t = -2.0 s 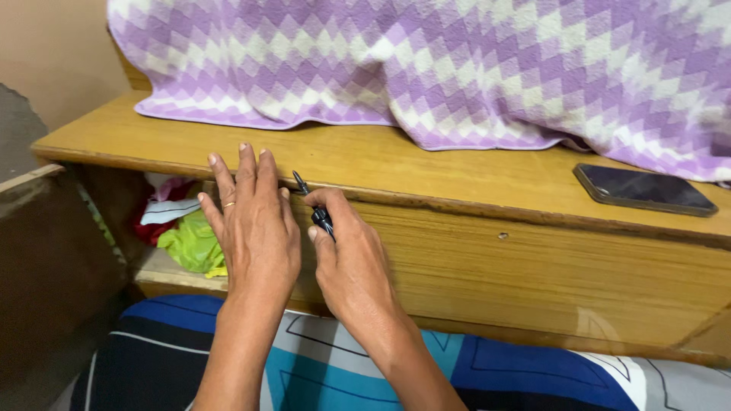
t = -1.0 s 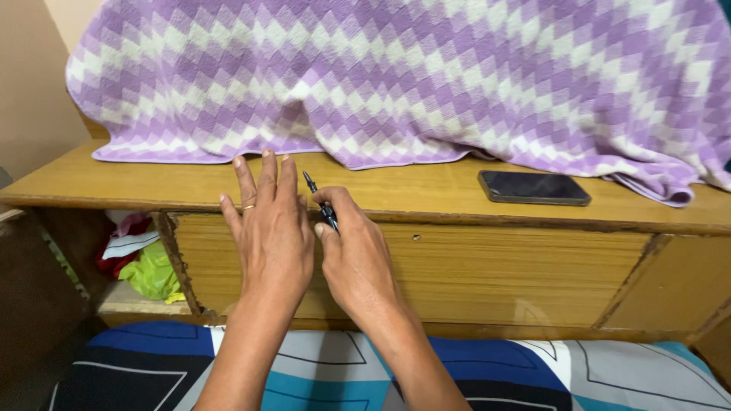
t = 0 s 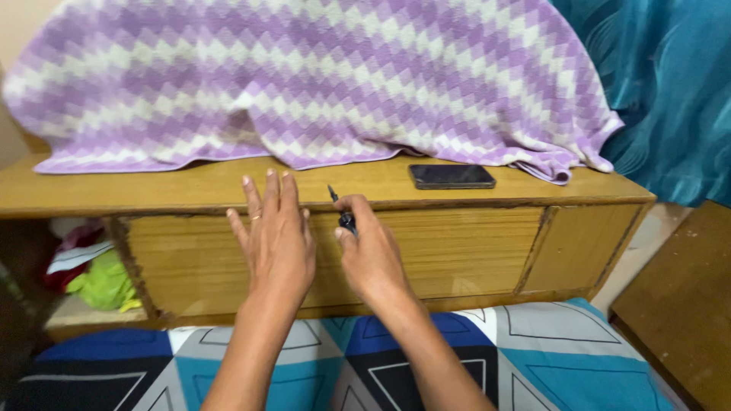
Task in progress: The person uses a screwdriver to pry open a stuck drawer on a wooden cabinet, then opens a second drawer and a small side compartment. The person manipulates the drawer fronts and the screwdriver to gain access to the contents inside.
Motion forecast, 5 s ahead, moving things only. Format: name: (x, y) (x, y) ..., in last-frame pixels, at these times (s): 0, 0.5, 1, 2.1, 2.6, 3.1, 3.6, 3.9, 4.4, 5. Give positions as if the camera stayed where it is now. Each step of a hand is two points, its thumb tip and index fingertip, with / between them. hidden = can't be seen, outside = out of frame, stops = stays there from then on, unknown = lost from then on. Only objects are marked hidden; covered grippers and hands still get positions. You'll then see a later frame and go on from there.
black screwdriver: (346, 219) (350, 227) (345, 222) (343, 237) (343, 252) (331, 250) (340, 241) (334, 245) (346, 237) (362, 244)
left hand: (304, 214)/(284, 175) (319, 217)/(299, 184) (315, 227)/(304, 192) (321, 240)/(306, 197) (308, 257)/(291, 195) (284, 248)/(278, 195) (283, 249)/(256, 197) (279, 258)/(257, 200) (309, 248)/(299, 197) (330, 251)/(310, 196)
right hand: (338, 229)/(342, 202) (345, 236)/(352, 214) (340, 227)/(344, 210) (337, 237)/(341, 224) (338, 255)/(342, 248) (327, 253)/(330, 244) (335, 244)/(338, 237) (329, 246)/(333, 236) (341, 239)/(343, 232) (357, 244)/(361, 237)

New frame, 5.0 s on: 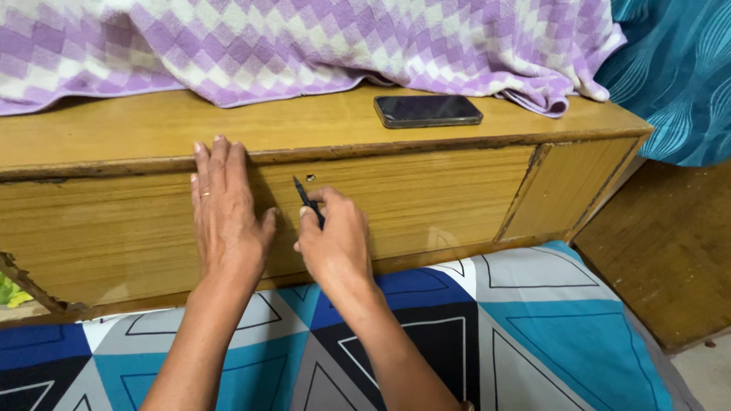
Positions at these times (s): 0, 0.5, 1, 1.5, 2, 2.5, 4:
black screwdriver: (312, 207) (333, 208) (322, 204) (313, 194) (310, 189) (315, 191) (311, 177)
long wooden drawer front panel: (291, 226) (291, 226) (291, 226) (291, 226) (291, 226) (291, 226) (281, 240)
left hand: (271, 215)/(234, 143) (283, 212)/(241, 143) (291, 204)/(271, 143) (284, 207)/(278, 145) (291, 211)/(280, 147) (298, 210)/(284, 147) (280, 192)/(281, 172)
right hand: (305, 208)/(310, 197) (326, 209)/(330, 201) (314, 203)/(320, 197) (310, 193)/(307, 200) (308, 186)/(305, 208) (313, 194)/(307, 210) (309, 194)/(314, 172)

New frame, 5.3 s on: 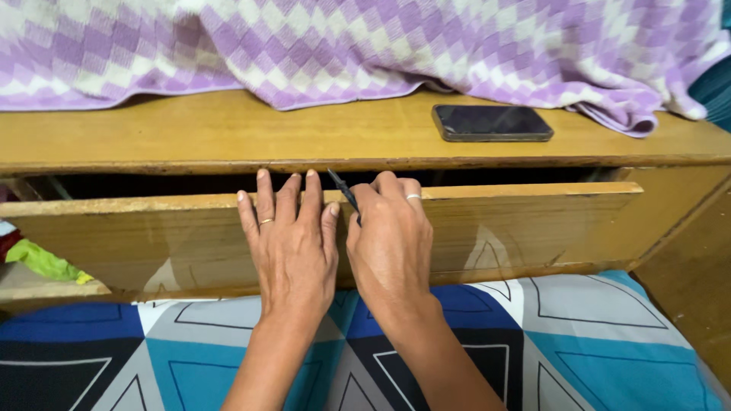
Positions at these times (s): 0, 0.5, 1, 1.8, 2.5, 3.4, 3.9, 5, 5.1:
black screwdriver: (351, 199) (357, 232) (371, 283) (374, 315) (380, 365) (378, 406) outside outside outside
long wooden drawer front panel: (337, 242) (357, 266) (356, 294) (365, 316) (362, 346) (361, 355) (369, 360) stops
left hand: (331, 205)/(312, 171) (344, 268)/(303, 212) (366, 324)/(311, 245) (383, 386)/(315, 284) (376, 391)/(319, 315) (364, 408)/(327, 349) outside/(330, 358) (365, 407)/(333, 363) outside/(329, 368)
right hand: (357, 210)/(356, 197) (374, 245)/(362, 218) (388, 303)/(373, 257) (401, 351)/(381, 293) (398, 393)/(392, 331) outside/(392, 356) outside/(395, 363) outside/(394, 372) outside/(393, 383)

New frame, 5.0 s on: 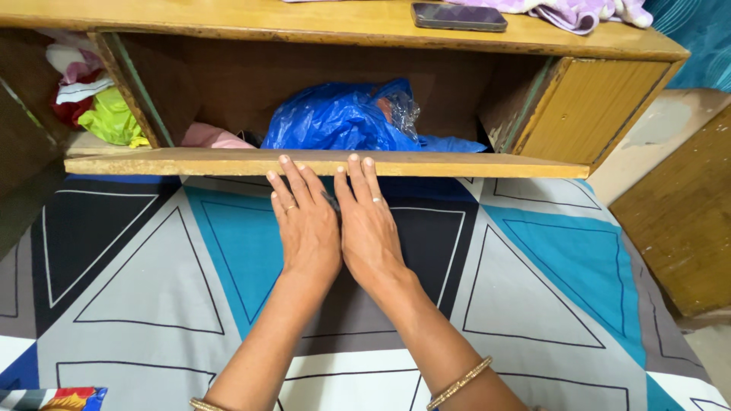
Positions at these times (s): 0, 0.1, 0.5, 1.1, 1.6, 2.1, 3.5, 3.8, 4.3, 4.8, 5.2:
black screwdriver: (333, 204) (332, 209) (328, 223) (337, 251) (336, 239) (353, 219) (464, 142) (473, 126) (462, 136) (421, 147) (414, 154)
long wooden drawer front panel: (328, 163) (325, 164) (329, 181) (337, 201) (334, 206) (322, 213) stops
left hand: (324, 206)/(300, 166) (321, 210)/(297, 169) (307, 220)/(304, 202) (303, 225)/(293, 207) (311, 227)/(294, 195) (334, 215)/(315, 180) (443, 130)/(426, 90) (452, 116)/(435, 80) (449, 129)/(432, 95) (413, 135)/(397, 106) (405, 140)/(381, 113)
right hand: (351, 212)/(342, 168) (353, 219)/(339, 171) (340, 236)/(334, 193) (337, 266)/(338, 229) (334, 256)/(336, 216) (352, 235)/(353, 199) (458, 155)/(468, 119) (466, 138)/(477, 104) (455, 149)/(463, 116) (414, 159)/(420, 125) (404, 161)/(415, 135)

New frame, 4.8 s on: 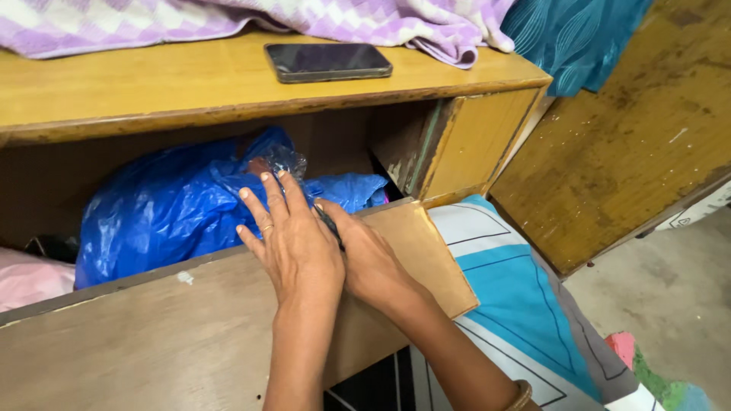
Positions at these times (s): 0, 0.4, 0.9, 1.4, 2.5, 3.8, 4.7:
black screwdriver: (331, 228) (325, 242) (331, 247) (387, 219) (402, 217) outside outside
left hand: (316, 211)/(283, 176) (307, 222)/(264, 191) (292, 211)/(240, 178) (310, 203)/(263, 165) (335, 249)/(295, 203) outside (578, 322)/(525, 268)
right hand: (327, 247)/(322, 198) (317, 258)/(319, 214) (312, 264)/(316, 216) (375, 229)/(376, 191) (405, 233)/(384, 199) outside outside

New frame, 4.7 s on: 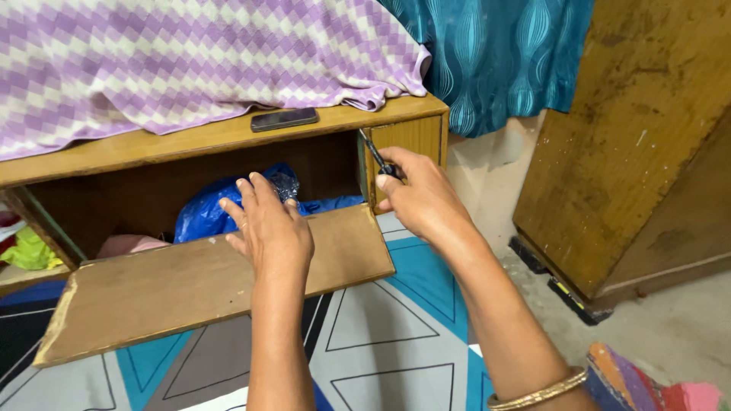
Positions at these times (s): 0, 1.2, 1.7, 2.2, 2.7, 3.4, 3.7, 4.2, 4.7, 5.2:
black screwdriver: (385, 168) (440, 173) (442, 171) (452, 162) (460, 152) (468, 160) (451, 163) (445, 175) (458, 159) (426, 179)
left hand: (291, 204)/(253, 174) (384, 177)/(361, 152) (404, 173)/(384, 147) (422, 164)/(402, 136) (433, 162)/(415, 132) (430, 171)/(409, 136) (408, 169)/(383, 134) (409, 154)/(375, 117) (408, 146)/(379, 107) (398, 164)/(365, 135)
right hand: (380, 178)/(377, 154) (439, 177)/(435, 161) (444, 176)/(438, 161) (455, 168)/(451, 149) (463, 155)/(459, 138) (467, 166)/(463, 145) (450, 169)/(446, 147) (447, 181)/(440, 159) (458, 162)/(449, 140) (431, 184)/(421, 167)

